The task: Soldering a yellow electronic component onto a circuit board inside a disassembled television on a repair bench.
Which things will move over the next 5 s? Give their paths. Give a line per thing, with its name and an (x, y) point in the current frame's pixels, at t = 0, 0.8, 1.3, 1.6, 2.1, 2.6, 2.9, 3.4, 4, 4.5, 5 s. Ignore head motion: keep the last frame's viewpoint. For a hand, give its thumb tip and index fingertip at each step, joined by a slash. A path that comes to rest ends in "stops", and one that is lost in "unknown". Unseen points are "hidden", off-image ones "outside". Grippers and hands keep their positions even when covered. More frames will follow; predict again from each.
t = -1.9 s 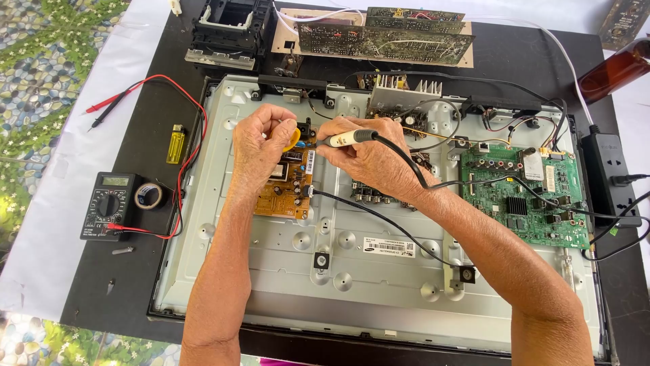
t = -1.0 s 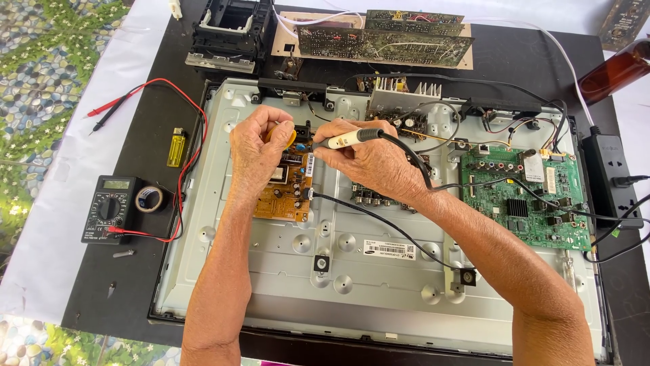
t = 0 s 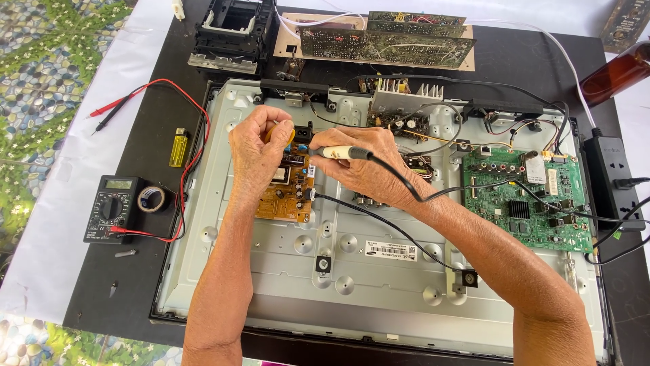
cream-handled soldering iron: (333, 153) (331, 151) (327, 152) (322, 157) (319, 159) (319, 159) (320, 158) (319, 157) (319, 159) (323, 157) (326, 158)
right hand: (314, 156)/(313, 149) (309, 153)/(310, 145) (309, 155)/(307, 146) (305, 158)/(303, 147) (305, 162)/(300, 152) (306, 162)/(301, 151) (305, 161)/(301, 150) (303, 161)/(301, 152) (301, 160)/(299, 152) (303, 159)/(301, 150) (305, 159)/(305, 151)

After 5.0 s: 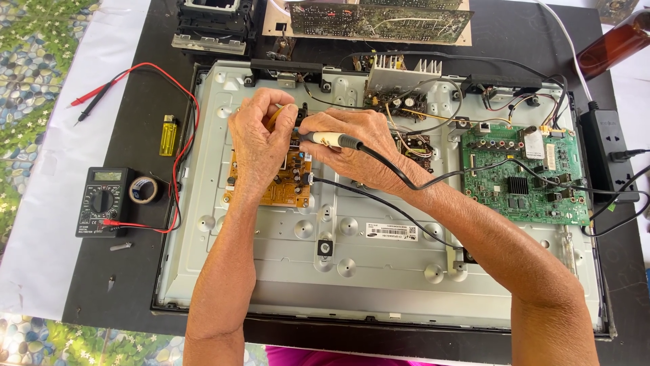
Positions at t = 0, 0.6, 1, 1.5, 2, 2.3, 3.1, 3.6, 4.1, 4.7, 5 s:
cream-handled soldering iron: (324, 138) (344, 133) (344, 135) (343, 135) (350, 132) (350, 132) (347, 133) (341, 142) (342, 141) (343, 143) (343, 158)
small yellow solder wire spool: (275, 116) (281, 119) (284, 119) (294, 119) (291, 118) stops
left hand: (292, 103)/(292, 103) (297, 105)/(299, 104) (299, 106)/(299, 103) (301, 105)/(304, 103) (301, 108)/(303, 106) (305, 108)/(307, 106) (306, 109)/(308, 107) (304, 108)/(305, 106) (300, 109)/(303, 109) stops
right hand: (303, 140)/(302, 132) (319, 136)/(318, 129) (320, 136)/(319, 129) (321, 138)/(319, 128) (327, 137)/(328, 127) (329, 136)/(327, 126) (329, 136)/(327, 127) (322, 143)/(322, 134) (324, 143)/(323, 133) (326, 144)/(324, 136) (326, 153)/(324, 147)

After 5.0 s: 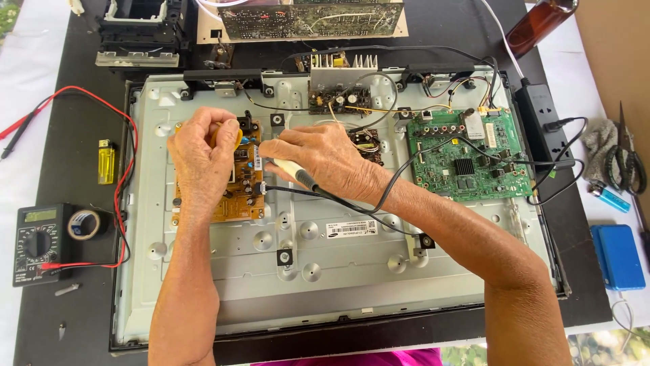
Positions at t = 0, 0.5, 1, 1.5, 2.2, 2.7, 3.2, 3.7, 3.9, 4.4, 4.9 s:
cream-handled soldering iron: (285, 166) (302, 176) (302, 188) (306, 190) (311, 167) (308, 167) (306, 166) (306, 166) (308, 167) (307, 164) (302, 163)
small yellow solder wire spool: (227, 135) (226, 136) (225, 136) (223, 136) (223, 137) (222, 137) (214, 136) stops
left hand: (232, 121)/(239, 119) (223, 116)/(231, 117) (219, 120)/(231, 121) (225, 120)/(232, 121) stops
right hand: (267, 162)/(264, 157) (272, 178)/(280, 169) (276, 187)/(286, 182) (280, 186)/(290, 180) (280, 165)/(280, 158) (275, 161)/(275, 158) (272, 162)/(271, 157) (275, 163)/(270, 158) (276, 164)/(273, 160) (274, 161)/(269, 157) (273, 162)/(268, 157)

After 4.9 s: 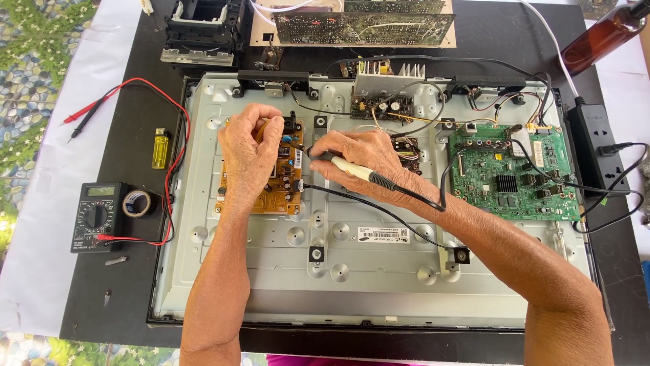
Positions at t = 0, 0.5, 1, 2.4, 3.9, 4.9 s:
cream-handled soldering iron: (344, 165) (344, 163) (345, 165) (348, 159) (578, 177) (527, 163)
small yellow solder wire spool: (264, 129) (274, 127) (271, 125) (274, 126) (284, 121) (363, 168)
left hand: (277, 117)/(282, 118) (271, 120)/(280, 115) (269, 115)/(279, 110) (272, 114)/(282, 112) (279, 108)/(287, 100) (356, 161)/(365, 147)
right hand: (316, 161)/(312, 156) (316, 161)/(312, 155) (316, 160)/(314, 156) (316, 154)/(314, 151) (573, 181)/(556, 160) (506, 161)/(510, 141)

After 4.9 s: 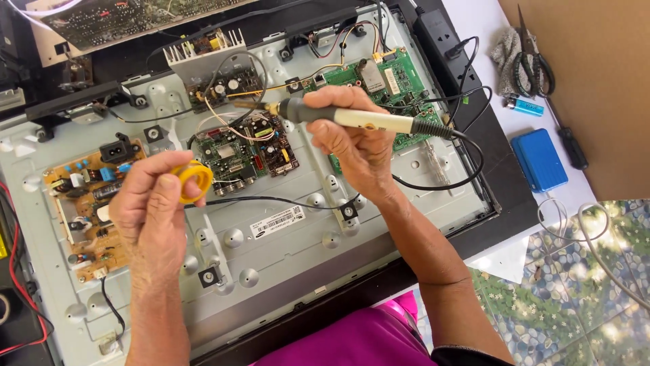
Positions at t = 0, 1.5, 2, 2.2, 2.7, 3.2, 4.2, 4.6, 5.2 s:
cream-handled soldering iron: (338, 116) (270, 158) (274, 154) (278, 151) (304, 131) (301, 134) (289, 139) (282, 146) (281, 150)
small yellow solder wire spool: (191, 182) (178, 170) (187, 169) (189, 167) (201, 169) (207, 148) (206, 157) stops
left hand: (173, 180)/(186, 157) (170, 169)/(178, 149) (180, 169)/(187, 150) (184, 170)/(189, 150) (186, 173)/(196, 152) (204, 147)/(208, 128) (210, 156)/(215, 139) stops
right hand: (318, 122)/(315, 99) (247, 170)/(241, 153) (249, 166)/(244, 149) (253, 166)/(249, 148) (279, 132)/(277, 122) (276, 135)/(275, 128) (262, 145)/(259, 132) (256, 152)/(251, 137) (254, 155)/(253, 140)

